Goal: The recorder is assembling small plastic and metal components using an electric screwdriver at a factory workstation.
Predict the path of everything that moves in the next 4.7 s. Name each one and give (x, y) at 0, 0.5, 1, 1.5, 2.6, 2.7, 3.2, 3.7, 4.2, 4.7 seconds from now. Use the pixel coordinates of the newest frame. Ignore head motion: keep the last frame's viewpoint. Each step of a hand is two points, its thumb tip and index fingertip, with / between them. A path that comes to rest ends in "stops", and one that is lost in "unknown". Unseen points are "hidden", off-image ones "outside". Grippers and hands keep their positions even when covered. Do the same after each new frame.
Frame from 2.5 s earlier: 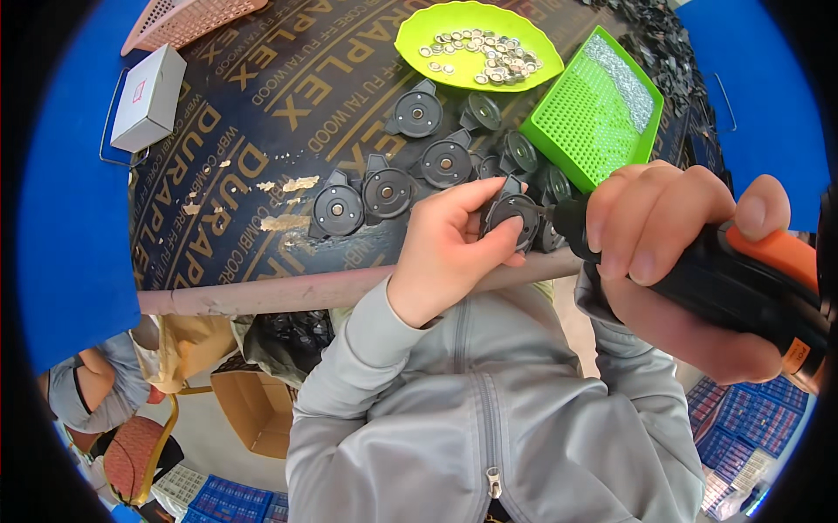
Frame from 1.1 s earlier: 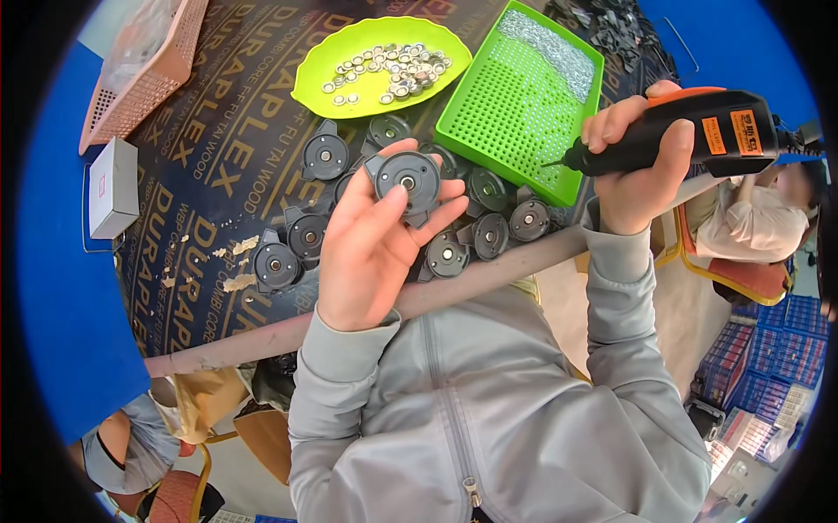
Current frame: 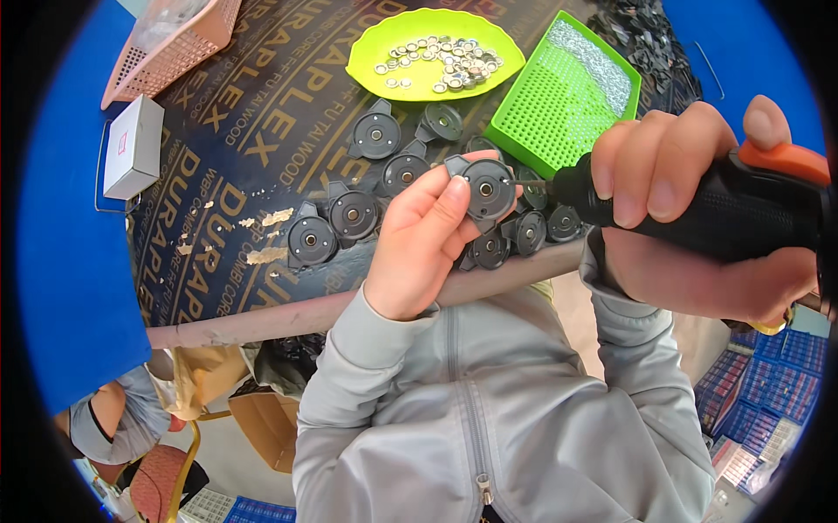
black and orange electric screwdriver: (714, 203) (707, 194) (704, 225) (707, 149) (713, 279) (696, 288) (677, 285) (676, 286) (729, 258) (647, 62)
black round plastic assembly: (486, 190) (485, 193) (481, 198) (478, 189) (476, 186) (476, 186) (476, 187) (477, 196) (478, 184) (463, 215)
left hand: (459, 176)/(491, 157) (462, 185)/(486, 161) (464, 187)/(485, 161) (458, 178)/(483, 155) (457, 178)/(478, 149) (455, 179)/(478, 153) (462, 185)/(476, 155) (463, 190)/(481, 166) (463, 183)/(476, 151) (432, 198)/(462, 166)
right hand: (791, 282)/(735, 96) (785, 293)/(738, 106) (773, 324)/(737, 109) (712, 136)/(686, 102) (747, 399)/(774, 230) (726, 427)/(770, 243) (699, 406)/(720, 233) (698, 388)/(702, 243) (770, 333)/(776, 185) (627, 79)/(650, 47)

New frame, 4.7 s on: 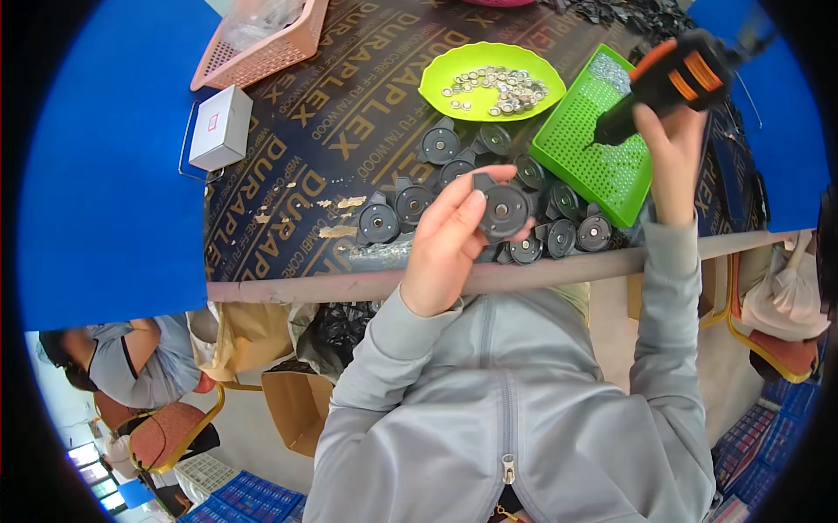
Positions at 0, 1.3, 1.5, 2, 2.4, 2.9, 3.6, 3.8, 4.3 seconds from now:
black and orange electric screwdriver: (661, 89) (661, 114) stops
bunch of black round assemblies: (482, 220) (463, 191) (470, 173) (368, 246) (338, 323) hidden hidden hidden hidden
black round plastic assembly: (440, 145) (440, 145) (440, 145) (440, 145) (440, 145) (440, 145) (324, 309) (312, 334) hidden
handful of black round assemblies: (508, 152) (508, 152) (508, 152) (508, 152) (508, 152) (508, 152) (451, 166) (441, 185) (339, 334)
left hand: (479, 194)/(506, 174) (460, 216)/(439, 162) (468, 186)/(440, 155) (372, 275)/(373, 287) (341, 330)/(335, 321) (315, 293)/(318, 286) (323, 319)/(338, 289) (313, 339)/(308, 320) (331, 357)/(304, 360)
right hand: (647, 106)/(668, 75) (471, 215)/(468, 165) (465, 188)/(465, 155) (386, 293)/(379, 262) (338, 326)/(317, 303) (492, 237)/(474, 208) (452, 183)/(432, 144) (447, 199)/(409, 174) (350, 344)/(325, 325)

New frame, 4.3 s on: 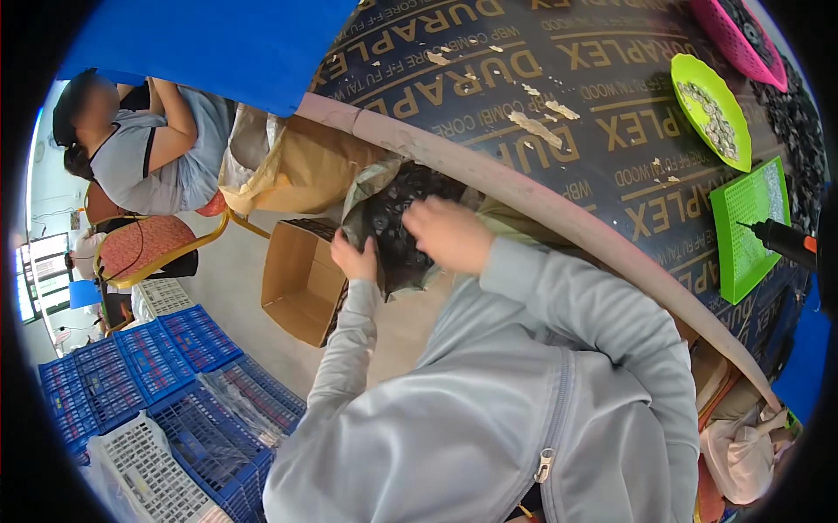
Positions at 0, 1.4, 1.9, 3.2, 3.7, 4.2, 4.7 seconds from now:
lime leaf-shaped bowl of metal caps: (711, 112) (711, 112) (711, 112) (711, 112) (711, 112) (715, 121) (720, 156)
green perforated tray of screws: (750, 228) (750, 228) (750, 228) (750, 228) (750, 228) (755, 226) (760, 246)
gray-green sack of black parts: (399, 225) (387, 217) (508, 262) hidden hidden hidden hidden
left hand: (370, 239)/(340, 228) (356, 222)/(327, 211) (507, 283)/(541, 251) (619, 41)/(625, 47) (605, 34)/(609, 36) (655, 69)/(655, 58) (669, 130)/(677, 109)
right hand: (422, 241)/(409, 208) (435, 243)/(434, 230) (719, 344)/(727, 320) (740, 338)/(742, 336) (732, 343)/(734, 343) (752, 269)/(772, 261) (762, 273)/(785, 250)

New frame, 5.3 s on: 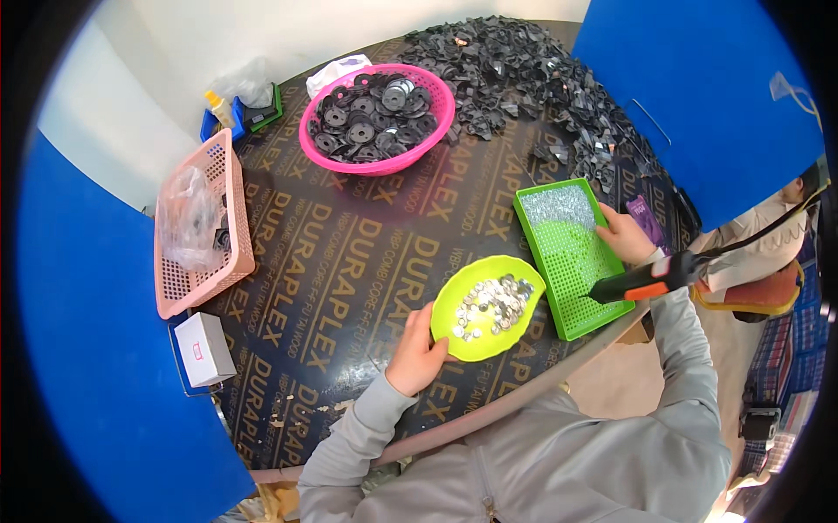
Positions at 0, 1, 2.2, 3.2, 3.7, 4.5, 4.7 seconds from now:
heap of black plastic clips: (570, 137) (527, 146) (464, 193) (469, 195) (464, 173) (478, 183) (462, 189)
left hand: (443, 337)/(435, 298) (374, 297)/(388, 295) unknown
right hand: (597, 221)/(594, 201) (528, 120)/(534, 107) (586, 131)/(584, 124) (615, 154)/(620, 157) (516, 132)/(514, 137) (519, 118)/(521, 106) (484, 134)/(486, 122)

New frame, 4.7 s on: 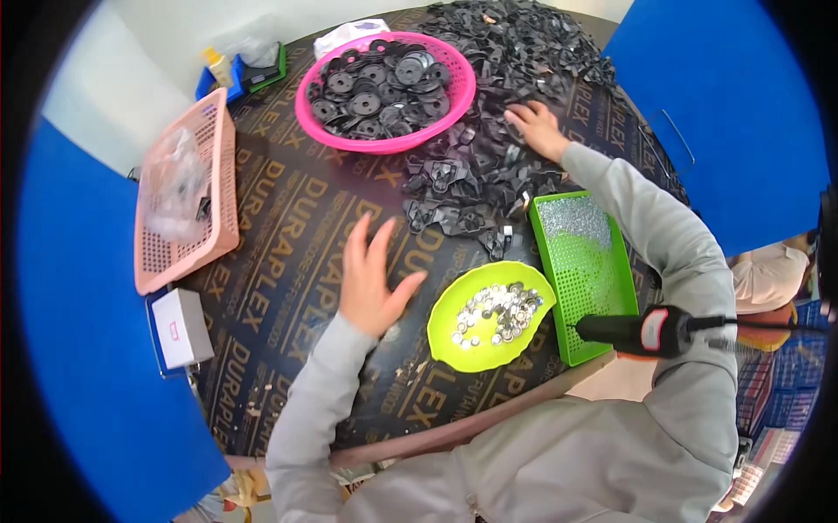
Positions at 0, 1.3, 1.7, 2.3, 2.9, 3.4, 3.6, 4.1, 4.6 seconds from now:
lime leaf-shaped bowl of metal caps: (490, 315) (490, 315) (490, 315) (490, 315) (497, 338) (504, 363) stops
heap of black plastic clips: (474, 177) (326, 279) (337, 304) (343, 328) (337, 343) (290, 348) (239, 353) stops
left hand: (419, 274)/(393, 222) (386, 342)/(380, 309) (297, 206)/(290, 183) (334, 218)/(334, 193) (312, 303)/(299, 287) (377, 345)/(365, 309) (356, 279)/(340, 252) (396, 121)/(417, 61) (399, 111)/(408, 90)
right hand: (505, 121)/(508, 108) (396, 280)/(383, 257) (415, 152)/(414, 119) (364, 268)/(338, 246) (512, 287)/(490, 279) (622, 254)/(612, 243) (648, 281)/(645, 271) (620, 331)/(615, 329) (614, 340)/(614, 328)

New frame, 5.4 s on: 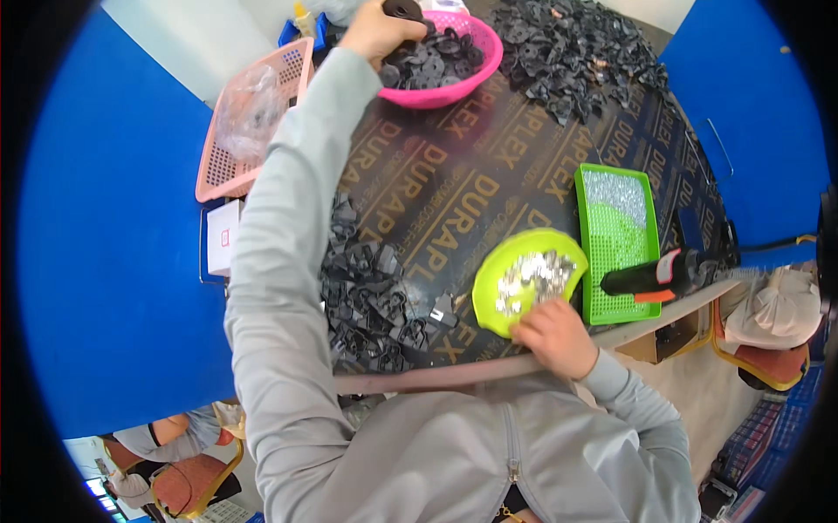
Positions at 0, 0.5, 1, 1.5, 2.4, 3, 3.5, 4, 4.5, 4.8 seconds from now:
lime leaf-shaped bowl of metal caps: (529, 281) (522, 217) stops
heap of black plastic clips: (360, 294) (360, 294) (360, 294) (360, 294) (360, 294) (360, 294) (360, 294) (360, 294) (360, 294) (316, 283)
handful of black plastic discs: (399, 26) (493, 307) (488, 316) stops
handful of black plastic discs: hidden hidden hidden (423, 65) (412, 63) (441, 235) (476, 291) (476, 303) (477, 300) (456, 320)
left hand: (422, 36)/(421, 19) (496, 322)/(508, 315) (494, 325)/(506, 280) (447, 97)/(433, 50) (424, 52)/(425, 42) (448, 240)/(464, 223) (507, 310)/(512, 292) (462, 300)/(477, 272) (479, 304)/(477, 282) (407, 301)/(403, 276)
right hand: (526, 339)/(520, 330) (554, 257)/(544, 249) (513, 349)/(510, 328) (515, 347)/(512, 323) (523, 329)/(517, 319) (538, 310)/(534, 303) (535, 310)/(533, 303) (530, 319)/(529, 313) (530, 327)/(528, 323) (534, 322)/(532, 317)

